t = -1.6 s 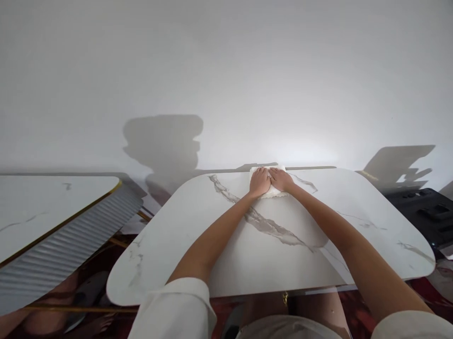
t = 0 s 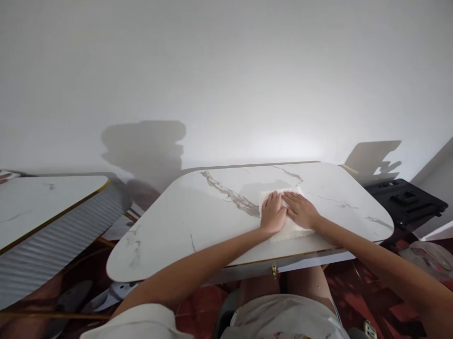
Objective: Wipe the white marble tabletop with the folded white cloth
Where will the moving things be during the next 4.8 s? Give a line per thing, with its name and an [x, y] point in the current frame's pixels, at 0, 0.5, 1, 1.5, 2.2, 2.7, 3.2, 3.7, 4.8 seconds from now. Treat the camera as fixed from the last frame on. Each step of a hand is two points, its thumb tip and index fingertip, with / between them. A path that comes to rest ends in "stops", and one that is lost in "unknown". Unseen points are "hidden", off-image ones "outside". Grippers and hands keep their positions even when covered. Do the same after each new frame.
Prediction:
folded white cloth: [285, 213] [263, 178] [273, 170] [283, 188] [303, 233] [291, 189] [285, 170] [303, 184] [325, 193]
left hand: [280, 207]/[282, 193] [261, 173]/[265, 168] [272, 166]/[274, 164] [281, 183]/[284, 176] [300, 228]/[297, 208] [289, 183]/[293, 176] [286, 165]/[287, 164] [305, 179]/[305, 172] [323, 187]/[323, 179]
right hand: [286, 207]/[280, 195] [266, 175]/[262, 168] [276, 167]/[273, 161] [285, 183]/[283, 175] [304, 225]/[295, 209] [294, 185]/[289, 176] [289, 166]/[285, 161] [308, 179]/[304, 172] [327, 189]/[321, 179]

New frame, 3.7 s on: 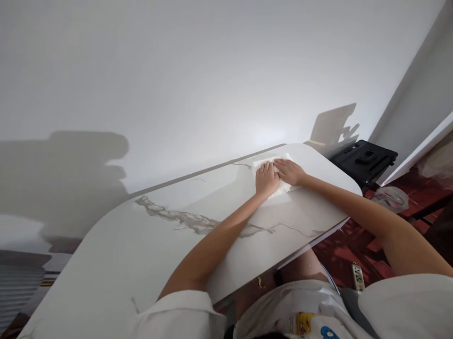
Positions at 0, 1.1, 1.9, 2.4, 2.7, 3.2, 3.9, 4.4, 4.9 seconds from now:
folded white cloth: [274, 176] [297, 179] [285, 154] [299, 171] [316, 196] [324, 169] [265, 162] [184, 193] [162, 200]
left hand: [274, 170]/[273, 162] [294, 175]/[293, 165] [286, 149]/[286, 144] [298, 168]/[298, 159] [316, 191]/[314, 178] [325, 164]/[324, 155] [265, 157]/[266, 151] [175, 191]/[179, 182] [152, 195]/[159, 190]
right hand: [276, 169]/[272, 161] [299, 174]/[291, 165] [287, 149]/[282, 144] [301, 167]/[296, 159] [319, 190]/[312, 178] [327, 164]/[320, 156] [269, 156]/[265, 150] unknown

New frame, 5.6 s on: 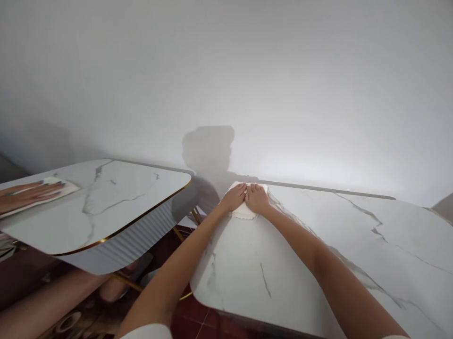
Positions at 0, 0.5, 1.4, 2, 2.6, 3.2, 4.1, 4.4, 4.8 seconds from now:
folded white cloth: [246, 200] [216, 260] [255, 198] [277, 189] [255, 257] [295, 243] [290, 194] [298, 205] [271, 261]
left hand: [244, 193]/[251, 188] [216, 246]/[222, 229] [254, 192]/[258, 187] [274, 184]/[277, 182] [254, 245]/[258, 227] [293, 232]/[294, 220] [290, 186]/[292, 185] [298, 198]/[301, 194] [268, 249]/[271, 233]
right hand: [247, 194]/[248, 186] [218, 249]/[223, 228] [258, 194]/[256, 189] [278, 185]/[276, 180] [258, 247]/[256, 229] [299, 236]/[290, 222] [293, 187]/[290, 182] [301, 200]/[300, 192] [276, 254]/[273, 234]

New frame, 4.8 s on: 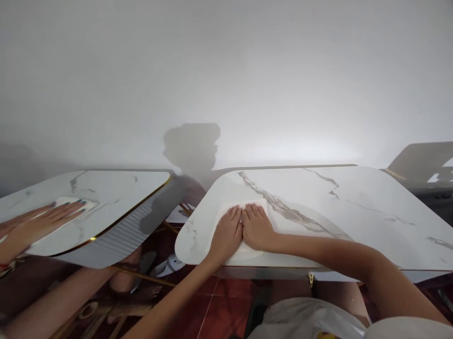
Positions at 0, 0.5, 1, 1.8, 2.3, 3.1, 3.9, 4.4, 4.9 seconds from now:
folded white cloth: [242, 231] [277, 225] [266, 184] [284, 184] [268, 228] [279, 189] [293, 180] [284, 219] [306, 218]
left hand: [239, 222]/[243, 209] [273, 219]/[272, 206] [264, 178]/[266, 174] [281, 180]/[284, 174] [267, 221]/[269, 206] [279, 184]/[281, 176] [292, 175]/[292, 169] [284, 212]/[285, 199] [301, 210]/[302, 198]
right hand: [244, 224]/[243, 209] [279, 219]/[273, 206] [267, 178]/[268, 172] [285, 180]/[286, 173] [272, 222]/[270, 207] [284, 183]/[281, 178] [296, 175]/[294, 170] [290, 213]/[287, 200] [311, 212]/[303, 201]

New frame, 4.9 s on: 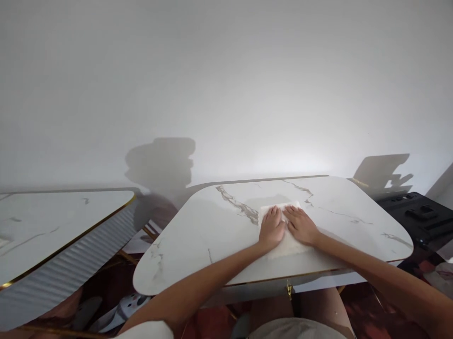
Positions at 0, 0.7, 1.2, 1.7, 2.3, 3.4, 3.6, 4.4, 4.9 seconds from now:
folded white cloth: [285, 229] [275, 187] [288, 208] [299, 251] [291, 202] [301, 207] [304, 234] [308, 204] [296, 184]
left hand: [280, 221]/[281, 209] [275, 182]/[277, 178] [285, 203]/[287, 193] [293, 244]/[295, 223] [290, 197]/[291, 189] [300, 203]/[302, 193] [300, 230]/[301, 212] [307, 198]/[308, 191] [299, 180]/[299, 176]
right hand: [289, 222]/[281, 212] [280, 183]/[277, 179] [289, 204]/[288, 195] [306, 244]/[297, 226] [296, 198]/[292, 191] [305, 204]/[303, 195] [308, 229]/[302, 214] [311, 200]/[308, 192] [302, 181]/[298, 176]

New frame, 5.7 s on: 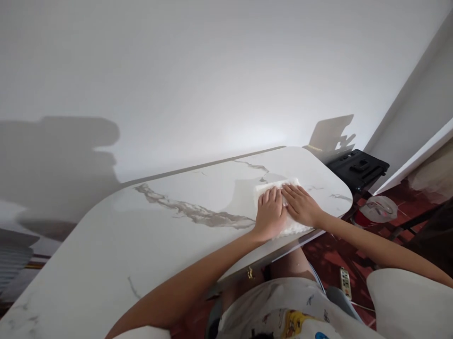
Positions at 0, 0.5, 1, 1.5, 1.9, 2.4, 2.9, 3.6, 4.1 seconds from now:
folded white cloth: [282, 208] [303, 200] [267, 165] [277, 157] [301, 181] [329, 191] [304, 160] [257, 162] [189, 178]
left hand: [282, 204]/[281, 189] [304, 191]/[302, 180] [270, 159]/[270, 153] [281, 153]/[279, 147] [304, 176]/[302, 167] [332, 186]/[328, 175] [306, 155]/[307, 150] [255, 159]/[257, 153] [184, 173]/[187, 165]
right hand: [285, 204]/[278, 190] [306, 191]/[297, 180] [273, 160]/[266, 154] [283, 153]/[277, 148] [307, 176]/[301, 167] [334, 185]/[326, 175] [310, 155]/[305, 150] [260, 158]/[255, 152] [189, 173]/[189, 167]

